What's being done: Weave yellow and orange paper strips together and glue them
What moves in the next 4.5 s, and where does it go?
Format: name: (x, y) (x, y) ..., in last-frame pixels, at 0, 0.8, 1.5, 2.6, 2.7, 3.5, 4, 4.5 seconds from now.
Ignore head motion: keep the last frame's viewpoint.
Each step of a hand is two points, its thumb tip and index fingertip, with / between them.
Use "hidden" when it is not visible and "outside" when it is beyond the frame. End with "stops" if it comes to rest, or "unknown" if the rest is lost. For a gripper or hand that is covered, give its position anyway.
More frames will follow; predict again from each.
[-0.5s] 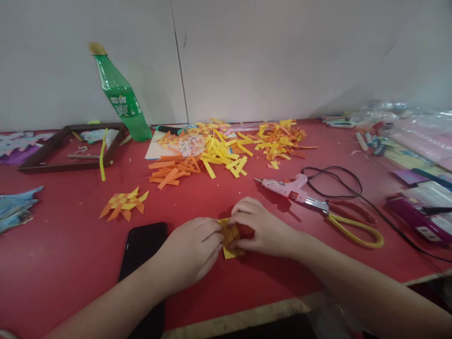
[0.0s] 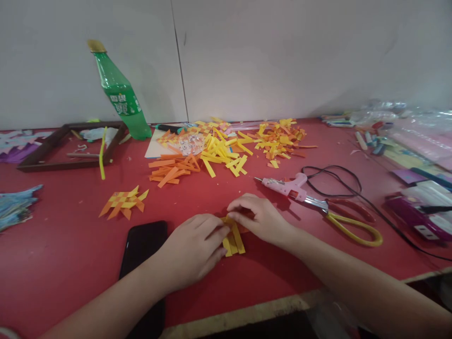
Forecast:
yellow and orange paper strip weave: (232, 236) (233, 237) (232, 235) (223, 237) (224, 239) (228, 246) stops
left hand: (224, 246)/(230, 231) (225, 247)/(227, 235) (226, 248)/(230, 236) (224, 224)/(210, 200) (225, 227)/(212, 202) (227, 235)/(218, 210) (227, 236)/(218, 213) (227, 240)/(223, 220)
right hand: (229, 214)/(229, 214) (227, 214)/(228, 218) (228, 229)/(228, 219) (227, 228)/(229, 225) (227, 228)/(230, 228) (230, 239)/(234, 232) (227, 239)/(230, 234) (232, 241)/(232, 240)

